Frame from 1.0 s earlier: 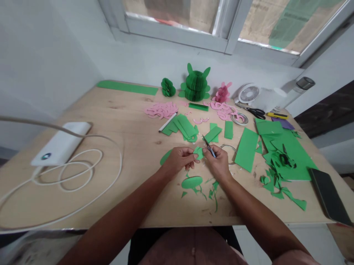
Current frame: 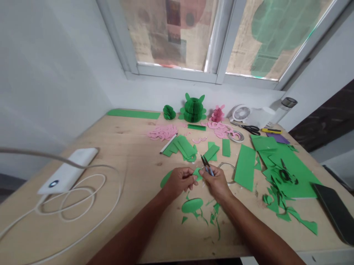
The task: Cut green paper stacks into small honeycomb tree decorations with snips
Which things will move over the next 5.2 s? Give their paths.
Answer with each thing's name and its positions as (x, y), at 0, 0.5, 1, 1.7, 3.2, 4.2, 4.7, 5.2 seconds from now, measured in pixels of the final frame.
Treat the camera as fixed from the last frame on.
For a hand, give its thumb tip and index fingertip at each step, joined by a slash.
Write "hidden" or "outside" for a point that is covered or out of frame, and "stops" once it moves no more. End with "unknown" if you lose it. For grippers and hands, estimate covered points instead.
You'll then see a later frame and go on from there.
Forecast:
blue-handled thread snips: (207, 166) (206, 168) (207, 169) (209, 164) (204, 178) (210, 169) stops
green oval paper cutout: (165, 179) (165, 179) (165, 179) (165, 179) (165, 179) (170, 177) (171, 185) (191, 200)
left hand: (198, 178)/(196, 182) (198, 180)/(192, 185) (198, 182)/(190, 187) (192, 174)/(188, 178) (182, 163)/(180, 165) (167, 182)/(166, 182) (168, 190)/(168, 189) (190, 211)/(195, 201)
right hand: (200, 170)/(206, 177) (198, 172)/(202, 178) (199, 174)/(202, 180) (202, 167)/(205, 173) (205, 170)/(199, 186) (210, 164)/(203, 173) stops

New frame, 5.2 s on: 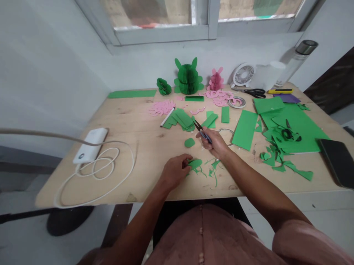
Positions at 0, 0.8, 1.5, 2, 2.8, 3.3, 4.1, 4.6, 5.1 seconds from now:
blue-handled thread snips: (203, 133) (200, 131) (196, 136) (198, 132) (209, 122) (205, 125) (204, 129) stops
green oval paper cutout: (191, 161) (186, 153) (191, 150) (194, 148) (173, 128) (194, 134) stops
green oval paper cutout: (195, 163) (187, 154) (191, 151) (194, 149) (174, 129) (194, 135) stops
left hand: (189, 168)/(193, 161) (188, 156)/(183, 156) (190, 149)/(190, 150) (194, 150)/(196, 157) (175, 130)/(174, 137) (195, 132)/(193, 139) (194, 134)/(193, 141) stops
right hand: (203, 127)/(198, 138) (199, 130)/(196, 139) (191, 142)/(198, 145) (194, 139)/(198, 142) (202, 127)/(201, 129) (200, 128)/(203, 134) (197, 132)/(201, 137) stops

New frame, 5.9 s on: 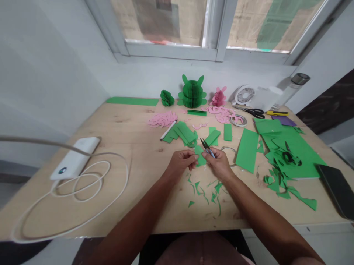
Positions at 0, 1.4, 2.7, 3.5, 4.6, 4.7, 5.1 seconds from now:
blue-handled thread snips: (208, 149) (205, 149) (201, 149) stops
green oval paper cutout: (200, 155) (191, 146) (190, 145) (191, 145) stops
green oval paper cutout: (200, 156) (191, 146) (190, 145) (191, 145) stops
left hand: (200, 157)/(197, 161) (191, 149)/(188, 153) (190, 148)/(188, 152) (192, 148)/(189, 152) (192, 148)/(190, 153) stops

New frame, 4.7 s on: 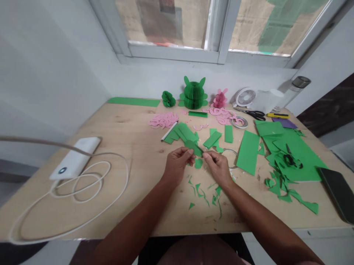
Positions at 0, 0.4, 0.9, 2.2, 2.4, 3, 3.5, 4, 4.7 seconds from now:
blue-handled thread snips: (202, 151) (202, 151) (202, 149) (211, 149) (211, 151) (208, 153) (207, 153) (212, 149) (208, 147)
green oval paper cutout: (194, 148) (194, 148) (196, 151) (204, 162) (204, 164) (195, 156) (196, 159) (200, 156) (197, 155)
green oval paper cutout: (194, 148) (194, 148) (196, 151) (204, 163) (204, 165) (196, 157) (197, 160) (200, 156) (197, 155)
left hand: (195, 150)/(192, 156) (195, 151)/(193, 156) (198, 153)/(194, 157) (203, 164)/(200, 167) (203, 166)/(200, 169) (195, 157)/(194, 159) (199, 161)/(196, 163) (202, 160)/(200, 160) (197, 155)/(194, 159)

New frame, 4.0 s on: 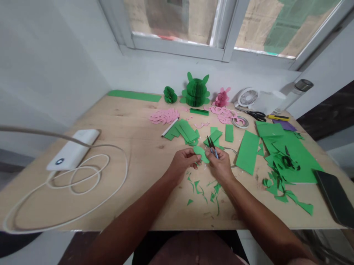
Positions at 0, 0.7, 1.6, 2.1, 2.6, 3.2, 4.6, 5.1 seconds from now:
blue-handled thread snips: (212, 147) (209, 145) (201, 149) (200, 149) (201, 150) (200, 148) (203, 145) (207, 145)
green oval paper cutout: (201, 154) (198, 152) (192, 146) (192, 147) (193, 147) (194, 149) (197, 153) (196, 152)
green oval paper cutout: (201, 154) (198, 152) (192, 146) (192, 147) (193, 147) (194, 149) (197, 153) (196, 152)
left hand: (203, 157)/(200, 158) (198, 152)/(194, 156) (193, 148)/(189, 151) (192, 148)/(189, 151) (192, 148)/(189, 152) (194, 150)/(191, 154) stops
right hand: (205, 152)/(208, 157) (207, 150)/(208, 157) (203, 151)/(200, 160) (203, 151)/(200, 161) (203, 152)/(201, 162) (203, 153)/(209, 164) (206, 150)/(209, 162) (208, 150)/(204, 156)

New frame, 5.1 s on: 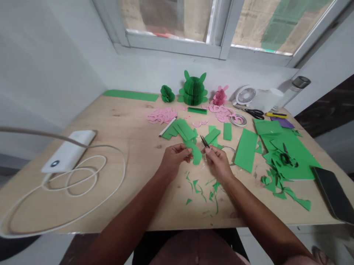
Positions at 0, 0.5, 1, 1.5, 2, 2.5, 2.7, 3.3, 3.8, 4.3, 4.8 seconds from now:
blue-handled thread snips: (205, 144) (199, 146) (199, 146) (209, 147) (206, 149) (203, 154) stops
green oval paper cutout: (194, 151) (189, 144) (186, 142) (194, 147) (197, 153) (192, 157) (192, 154) (189, 145) (199, 141) stops
green oval paper cutout: (194, 151) (189, 144) (186, 142) (194, 147) (197, 153) (192, 157) (192, 154) (189, 145) (199, 141) stops
left hand: (194, 151)/(190, 154) (186, 144)/(183, 148) (185, 143)/(180, 147) (195, 150)/(191, 154) (196, 152)/(194, 147) (197, 160)/(196, 163) (196, 156)/(194, 158) (191, 144)/(189, 146) (199, 142)/(197, 143) stops
right hand: (205, 149)/(202, 155) (203, 151)/(198, 156) (202, 151)/(197, 155) (199, 153)/(204, 156) (199, 156)/(204, 160) (197, 161)/(202, 163) (198, 156)/(202, 160) (204, 149)/(198, 154) (207, 147)/(202, 152) (205, 148)/(200, 153) (205, 148)/(199, 153)

